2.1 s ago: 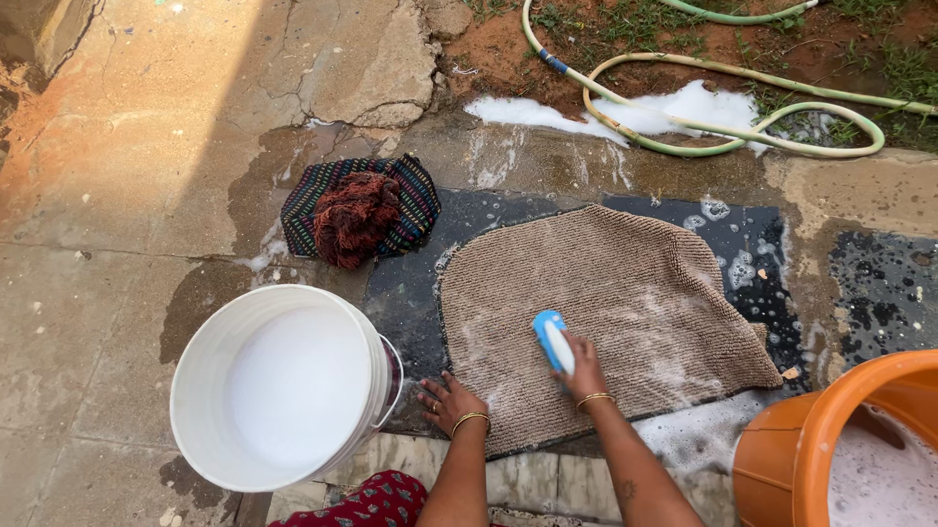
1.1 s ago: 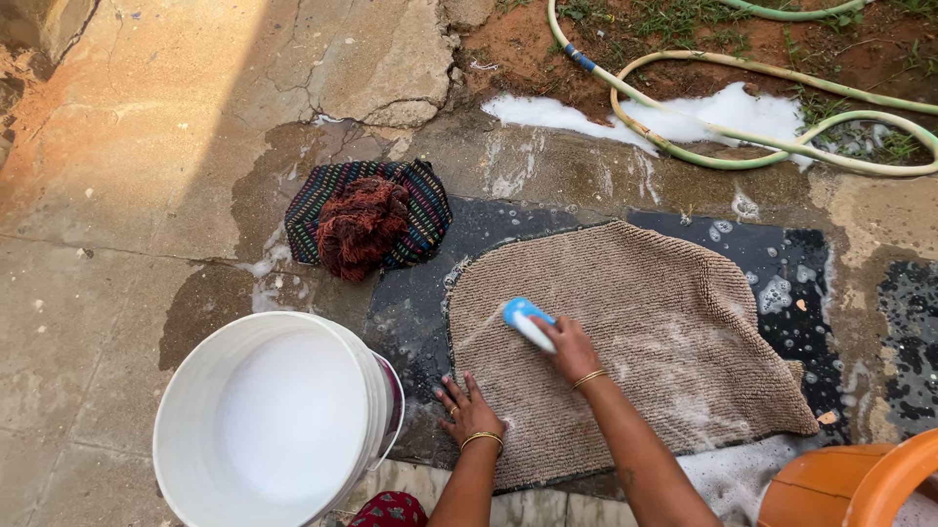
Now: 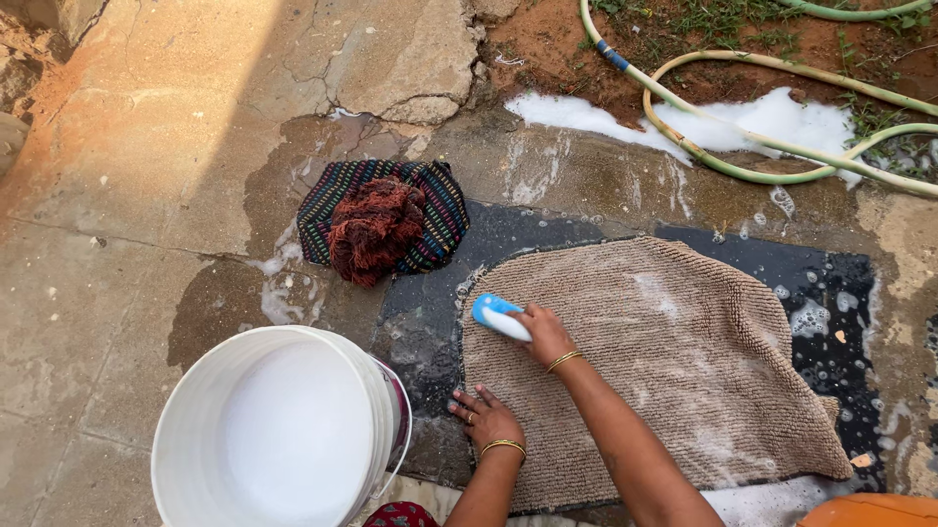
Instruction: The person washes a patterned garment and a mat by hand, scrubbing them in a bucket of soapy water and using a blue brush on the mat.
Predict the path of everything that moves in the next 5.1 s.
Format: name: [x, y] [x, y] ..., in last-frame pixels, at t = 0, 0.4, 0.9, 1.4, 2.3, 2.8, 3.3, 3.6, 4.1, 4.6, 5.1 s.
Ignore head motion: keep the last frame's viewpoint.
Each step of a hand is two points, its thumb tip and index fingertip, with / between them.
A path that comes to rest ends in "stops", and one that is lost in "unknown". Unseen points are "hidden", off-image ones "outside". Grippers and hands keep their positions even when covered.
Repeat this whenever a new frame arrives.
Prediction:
blue and white scrub brush: [501, 316] [500, 323] [568, 332] [648, 428] [625, 437] [535, 436] [516, 455] [680, 474] [643, 449] [546, 412] [593, 444]
beige ribbed mat: [633, 366] [632, 366] [640, 365] [629, 364] [622, 368] [626, 362] [631, 367] [631, 371] [628, 360] [630, 353] [609, 359]
left hand: [495, 414]/[473, 383] [496, 413]/[472, 385] [499, 419]/[486, 376] [503, 392]/[486, 383] [485, 390]/[500, 396] [476, 385]/[489, 401] [472, 390]/[493, 404] [487, 399]/[486, 413] [505, 445]/[491, 450] [471, 419]/[459, 419] [521, 474]/[502, 423]
right hand: [529, 340]/[515, 308] [514, 356]/[515, 326] [556, 373]/[577, 343] [620, 450]/[651, 432] [623, 474]/[643, 447] [550, 472]/[556, 438] [538, 492]/[534, 461] [643, 488]/[669, 469] [626, 479]/[650, 455] [548, 452]/[559, 431] [591, 478]/[606, 456]

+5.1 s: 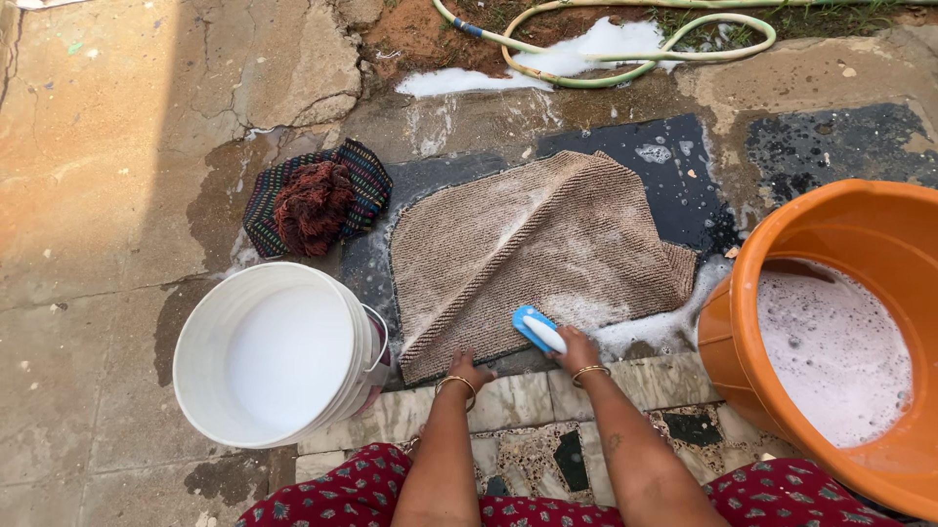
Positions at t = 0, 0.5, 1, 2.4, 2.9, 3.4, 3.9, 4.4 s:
blue and white scrub brush: [539, 329] [472, 349] [476, 360] [581, 311] [493, 359] [550, 324] [533, 328] [584, 312]
beige ribbed mat: [531, 261] [524, 260] [531, 263] [523, 267] [521, 274] stops
left hand: [492, 376]/[466, 347] [456, 367]/[437, 356] [414, 370]/[410, 373] [492, 392]/[466, 348] [485, 375]/[472, 353] stops
right hand: [546, 356]/[552, 334] [492, 368]/[490, 345] [493, 390]/[472, 343] [587, 339]/[585, 308] [510, 377]/[494, 350] [551, 348]/[560, 312] [537, 362]/[533, 329] [569, 336]/[587, 308]

